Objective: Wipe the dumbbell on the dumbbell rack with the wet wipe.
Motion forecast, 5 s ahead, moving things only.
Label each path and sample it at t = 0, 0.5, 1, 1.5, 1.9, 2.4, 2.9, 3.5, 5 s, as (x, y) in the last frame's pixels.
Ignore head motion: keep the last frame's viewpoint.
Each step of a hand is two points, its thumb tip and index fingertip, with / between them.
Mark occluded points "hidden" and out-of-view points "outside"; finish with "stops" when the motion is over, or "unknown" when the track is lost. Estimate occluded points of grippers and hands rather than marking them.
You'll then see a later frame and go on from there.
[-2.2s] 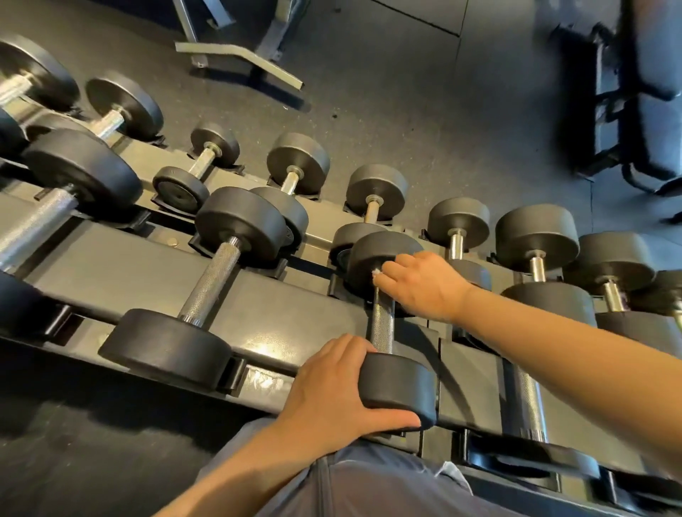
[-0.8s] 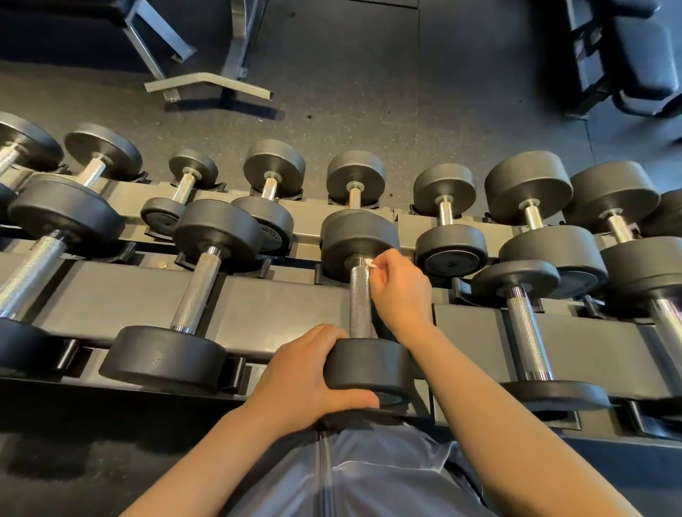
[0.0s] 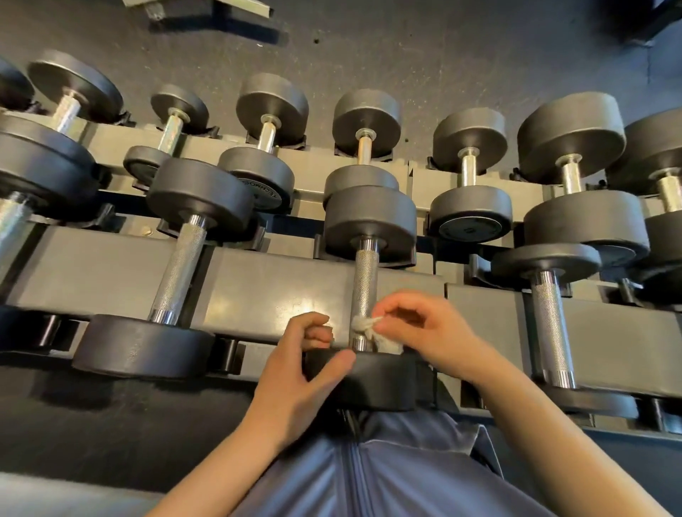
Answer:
crumpled white wet wipe: (373, 332) (346, 347) (377, 345) (399, 350) (392, 350) (365, 349) (346, 344) (356, 251) (369, 244)
left hand: (351, 363)/(333, 324) (395, 369)/(326, 278) (391, 366)/(312, 272) (393, 363)/(316, 271) (401, 359)/(318, 267) (397, 366)/(319, 271) (392, 369)/(319, 274) (396, 368)/(319, 276) (416, 364)/(360, 286)
right hand: (371, 325)/(365, 321) (342, 326)/(339, 336) (342, 332)/(361, 333) (377, 344)/(382, 354) (380, 344)/(374, 356) (342, 339)/(344, 348) (350, 337)/(340, 335) (363, 256)/(355, 248) (375, 249)/(371, 250)

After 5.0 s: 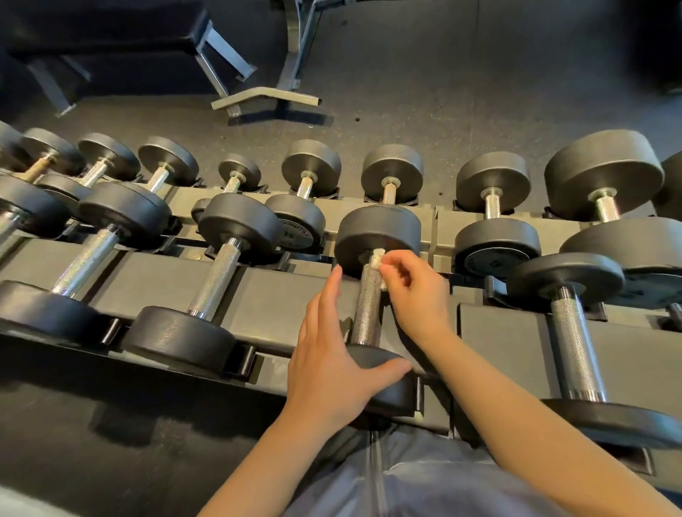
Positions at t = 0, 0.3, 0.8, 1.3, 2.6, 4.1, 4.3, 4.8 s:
crumpled white wet wipe: (376, 259) (369, 329) (380, 261) (382, 284) (370, 301) (371, 279) (373, 297) (358, 276)
left hand: (412, 363)/(345, 269) (406, 368)/(342, 267) (406, 367)/(337, 267) (398, 367)/(339, 263) (357, 409)/(341, 352) (352, 412)/(353, 361) (360, 412)/(357, 354) (372, 387)/(353, 346)
right hand: (383, 264)/(378, 265) (366, 339)/(367, 336) (383, 268)/(378, 270) (384, 288)/(378, 286) (369, 279)/(367, 286) (379, 293)/(377, 280) (382, 303)/(373, 292) (380, 293)/(370, 283)

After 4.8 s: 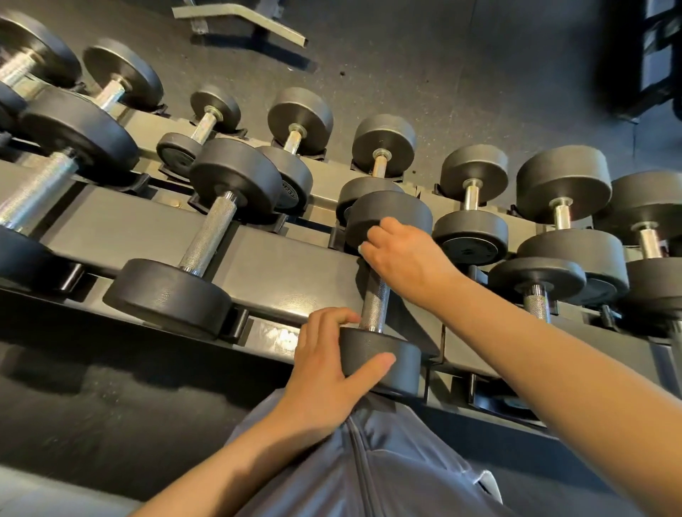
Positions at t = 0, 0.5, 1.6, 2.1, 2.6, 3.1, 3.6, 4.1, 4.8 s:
crumpled white wet wipe: (362, 252) hidden (370, 252) (366, 257) (206, 195) (238, 209) (197, 185) (245, 202) (207, 189)
left hand: (392, 363)/(369, 323) (395, 360)/(341, 286) (384, 358)/(323, 278) (366, 332)/(340, 276) (175, 314)/(177, 265) (169, 316)/(175, 276) (172, 312)/(172, 272) (176, 312)/(174, 271) (172, 313)/(168, 267)
right hand: (382, 270)/(374, 260) (381, 326)/(364, 326) (385, 285)/(371, 274) (375, 244)/(363, 250) (212, 200)/(213, 198) (241, 206)/(235, 205) (218, 217)/(205, 202) (245, 208)/(242, 205) (219, 209)/(212, 192)

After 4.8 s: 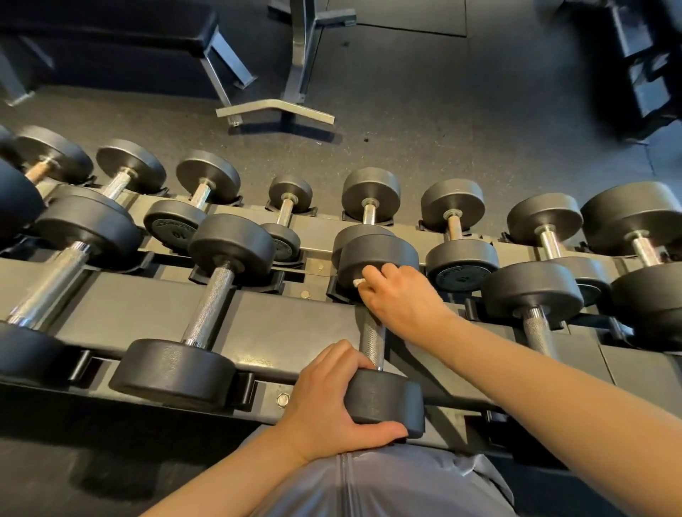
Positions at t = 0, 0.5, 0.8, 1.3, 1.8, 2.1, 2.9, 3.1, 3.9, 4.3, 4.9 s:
crumpled white wet wipe: (358, 282) (369, 282) (375, 281) (386, 281) (393, 289) (376, 290) (361, 297) (357, 299) (359, 306) (363, 357) (369, 320)
left hand: (408, 425)/(376, 374) (406, 425)/(376, 377) (407, 424)/(376, 376) (408, 421)/(376, 375) (406, 420)/(375, 376) (409, 421)/(377, 376) (407, 398)/(373, 372) (395, 347)/(373, 357) (333, 343)/(340, 348) stops
right hand: (374, 300)/(362, 284) (399, 300)/(380, 288) (378, 290)/(357, 294) (399, 294)/(384, 281) (405, 279)/(402, 271) (380, 302)/(381, 284) (357, 296)/(346, 285) (375, 292)/(360, 280) (367, 302)/(365, 293) (373, 349)/(363, 342) (372, 313)/(368, 317)

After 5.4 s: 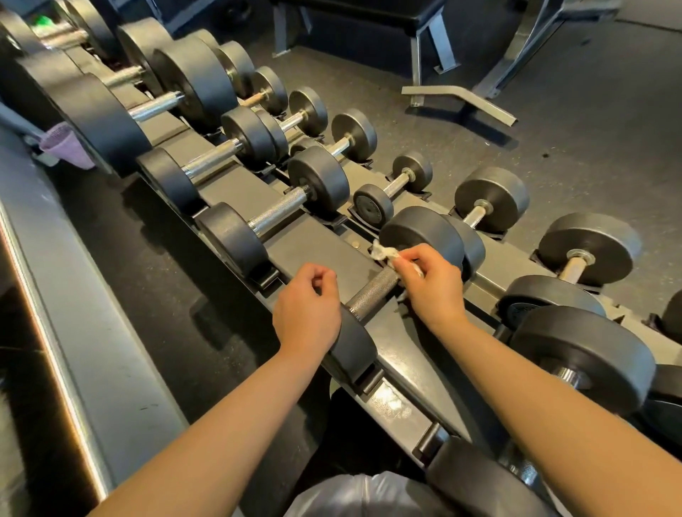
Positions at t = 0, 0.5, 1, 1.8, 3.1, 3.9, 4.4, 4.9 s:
crumpled white wet wipe: (386, 254) (386, 280) (415, 274) (394, 263) (351, 303) (338, 303) (352, 305) (361, 278)
left hand: (328, 269)/(331, 271) (340, 277)/(346, 287) (354, 302)/(356, 314) (351, 278)/(356, 289) (327, 256)/(345, 260) (317, 255)/(335, 257) stops
right hand: (396, 256)/(395, 257) (383, 297)/(388, 274) (413, 278)/(414, 271) (390, 274)/(389, 276) (351, 317)/(355, 316) (342, 288)/(333, 290) (362, 298)/(359, 297) (359, 265)/(372, 269)

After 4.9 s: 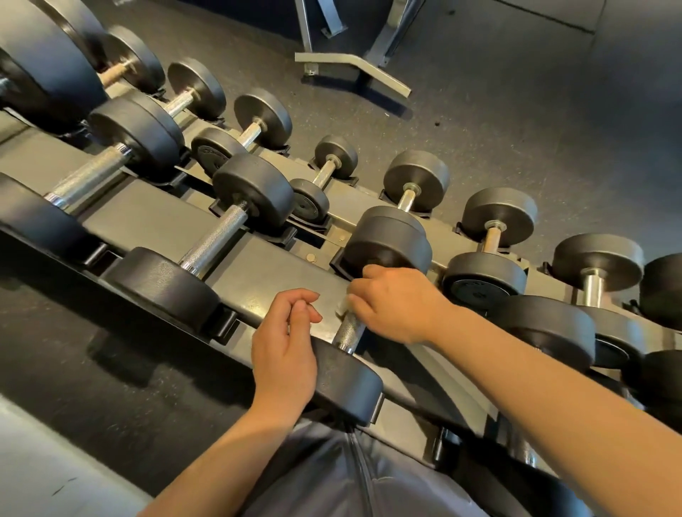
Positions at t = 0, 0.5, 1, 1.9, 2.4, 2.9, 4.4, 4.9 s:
crumpled white wet wipe: (343, 307) (352, 285) (269, 231) (233, 197) (254, 208) hidden (242, 213) (218, 204)
left hand: (299, 300)/(322, 299) (307, 303)/(326, 301) (165, 247)/(180, 247) (158, 254)/(165, 266) stops
right hand: (341, 296)/(349, 292) (368, 282)/(363, 271) (275, 229)/(276, 232) (232, 208)/(238, 196) (253, 210)/(259, 213) (243, 233)/(238, 212) (247, 218)/(248, 216) (213, 216)/(209, 219)

